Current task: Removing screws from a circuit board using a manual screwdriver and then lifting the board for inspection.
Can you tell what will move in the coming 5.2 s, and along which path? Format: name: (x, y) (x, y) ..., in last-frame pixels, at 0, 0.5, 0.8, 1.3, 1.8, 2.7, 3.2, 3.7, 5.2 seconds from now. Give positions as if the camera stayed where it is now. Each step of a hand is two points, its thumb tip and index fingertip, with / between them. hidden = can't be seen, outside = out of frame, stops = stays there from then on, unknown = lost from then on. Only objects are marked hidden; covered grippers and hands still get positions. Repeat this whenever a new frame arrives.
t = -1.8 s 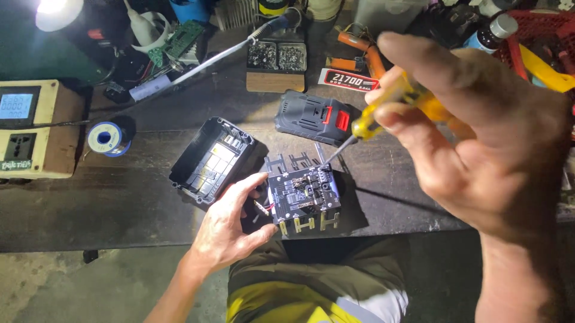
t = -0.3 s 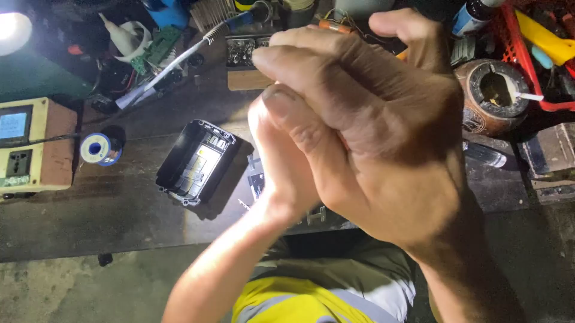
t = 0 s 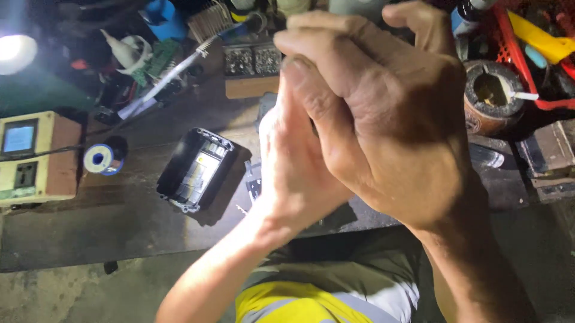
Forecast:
yellow-handled screwdriver: hidden hidden hidden hidden hidden (359, 77) (286, 100) (277, 113) (237, 183)
left hand: (350, 105)/(332, 85) (369, 101)/(354, 96) (386, 103)/(368, 100) (294, 120)/(291, 120) (286, 134)/(284, 135) (359, 112)/(351, 111) (296, 165)/(299, 165) (294, 165)/(297, 174) (249, 238)/(237, 249)
right hand: (295, 65)/(285, 51) (308, 61)/(308, 41) (247, 110)/(230, 61) (246, 104)/(207, 62) (270, 92)/(252, 46) (338, 70)/(347, 48) (260, 97)/(259, 45) (276, 107)/(276, 65) (272, 217)/(308, 220)

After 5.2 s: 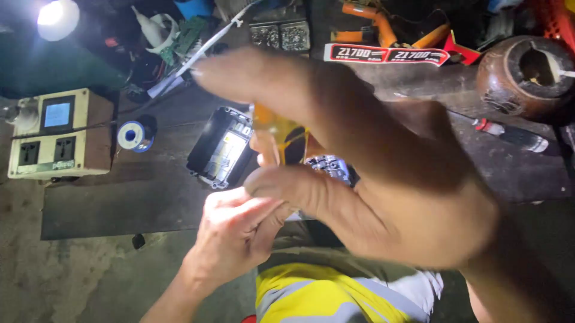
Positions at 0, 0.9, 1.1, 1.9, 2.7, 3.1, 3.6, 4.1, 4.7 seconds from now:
yellow-handled screwdriver: (280, 144) (295, 149) (295, 149) (286, 151) hidden hidden (261, 174) (293, 141) (253, 179)
black circuit board on battery cell holder: (325, 170) (325, 170) (325, 170) hidden hidden hidden hidden (308, 179) (303, 181)
left hand: (279, 209)/(268, 219) (290, 196)/(276, 211) (287, 197)/(271, 214) (285, 198)/(284, 199) (239, 196)/(252, 197) (283, 198)/(262, 213) (287, 211)/(266, 183) (290, 205)/(269, 164) (285, 208)/(268, 176)
right hand: (315, 179)/(352, 183) (276, 173)/(259, 106) (281, 174)/(256, 107) (275, 177)/(250, 113) (327, 134)/(323, 112) (338, 148)/(336, 129) (346, 147)/(346, 129) (342, 153)/(345, 134) (249, 161)/(254, 119)

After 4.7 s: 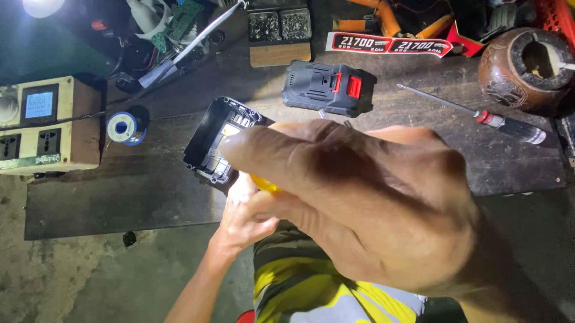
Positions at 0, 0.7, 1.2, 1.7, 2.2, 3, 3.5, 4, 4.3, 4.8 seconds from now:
yellow-handled screwdriver: (265, 182) (300, 155) (298, 162) (265, 173) (311, 169) (337, 160) (329, 162) (324, 140) (298, 124) (275, 115)
black circuit board on battery cell holder: (304, 179) (298, 182) (300, 172) (300, 171) (300, 170) (302, 168) (304, 169) (293, 177) stops
left hand: (284, 206)/(266, 173) (294, 202)/(269, 171) (293, 202)/(269, 176) (290, 197)/(270, 160) (292, 202)/(270, 178) (292, 203)/(269, 186) (295, 204)/(271, 181) (269, 193)/(264, 162) (289, 171)/(293, 149) (280, 166)/(283, 145)
right hand: (259, 162)/(267, 116) (298, 170)/(279, 104) (299, 183)/(288, 119) (294, 175)/(292, 116) (347, 138)/(355, 82) (358, 138)/(376, 88) (338, 132)/(350, 97) (323, 128)/(339, 67) (296, 116)/(305, 60) (278, 103)/(277, 50)

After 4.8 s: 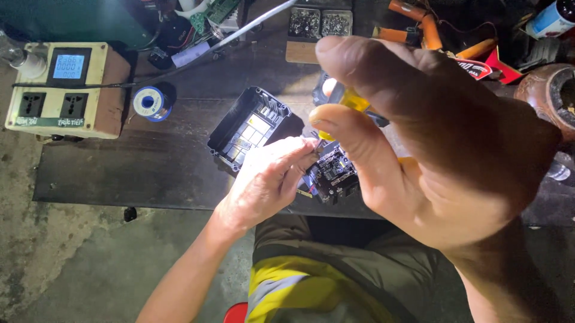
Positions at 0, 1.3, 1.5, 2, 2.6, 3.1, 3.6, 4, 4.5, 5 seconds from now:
yellow-handled screwdriver: (340, 109) (331, 93) (312, 121) (299, 85) (298, 116) (329, 95) hidden hidden hidden hidden
left hand: (306, 163)/(314, 142) (300, 161)/(312, 139) (299, 159)/(309, 144) (293, 159)/(304, 143) (308, 156)/(314, 157) (371, 125)/(350, 98) (383, 108)/(335, 49) (389, 113)/(347, 54) (382, 117)/(345, 60) (358, 137)/(320, 82)
right hand: (342, 97)/(362, 43) (358, 91)/(364, 42) (356, 82)/(358, 33) (301, 63)/(282, 8) (305, 81)/(279, 35) (336, 86)/(322, 42) (312, 80)/(289, 35) (321, 73)/(310, 31) (330, 74)/(322, 29) (330, 77)/(327, 31)

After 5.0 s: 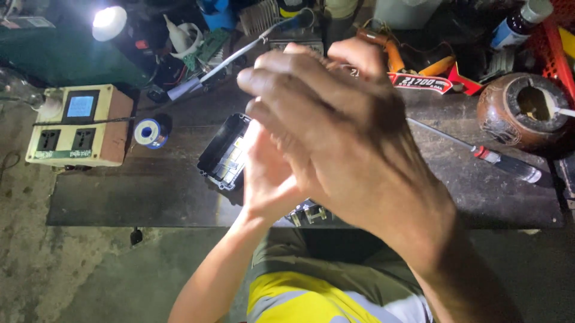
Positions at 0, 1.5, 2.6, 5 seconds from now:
yellow-handled screwdriver: hidden (283, 111) (283, 112) (321, 123)
black circuit board on battery cell holder: (307, 206) (307, 189) (302, 187) (305, 185)
left hand: (300, 152)/(272, 108) (288, 220)/(271, 173) (290, 218)/(272, 174) (297, 218)/(271, 177)
right hand: (254, 107)/(241, 75) (243, 134)/(227, 97) (281, 119)/(285, 82) (363, 150)/(387, 99)

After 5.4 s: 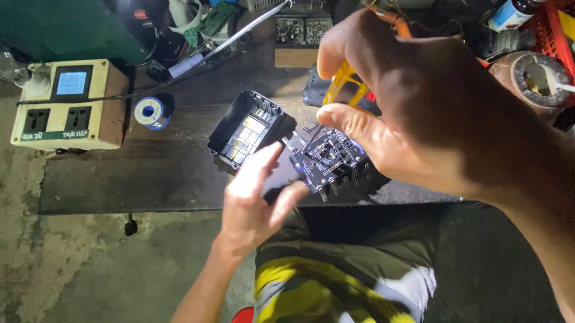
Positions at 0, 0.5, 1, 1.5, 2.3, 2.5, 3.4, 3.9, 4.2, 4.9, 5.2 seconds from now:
yellow-handled screwdriver: (340, 94) (339, 132) (344, 125) (353, 116) (357, 111) (361, 110) (335, 119) outside (495, 131) (519, 131) outside
left hand: (302, 188)/(277, 144) (319, 185)/(322, 183) (326, 174)/(326, 174) (324, 179)/(325, 160) (325, 174)/(328, 159) (327, 175)/(330, 156) (302, 186)/(295, 199) (421, 140)/(451, 136) (433, 124)/(439, 122) (443, 142)/(451, 142) outside
right hand: (330, 123)/(336, 67) (316, 179)/(330, 116) (319, 155)/(332, 93) (336, 150)/(351, 91) (352, 135)/(366, 80) (349, 132)/(363, 76) (327, 130)/(332, 75) outside outside (493, 240)/(503, 236) (487, 240)/(485, 238)

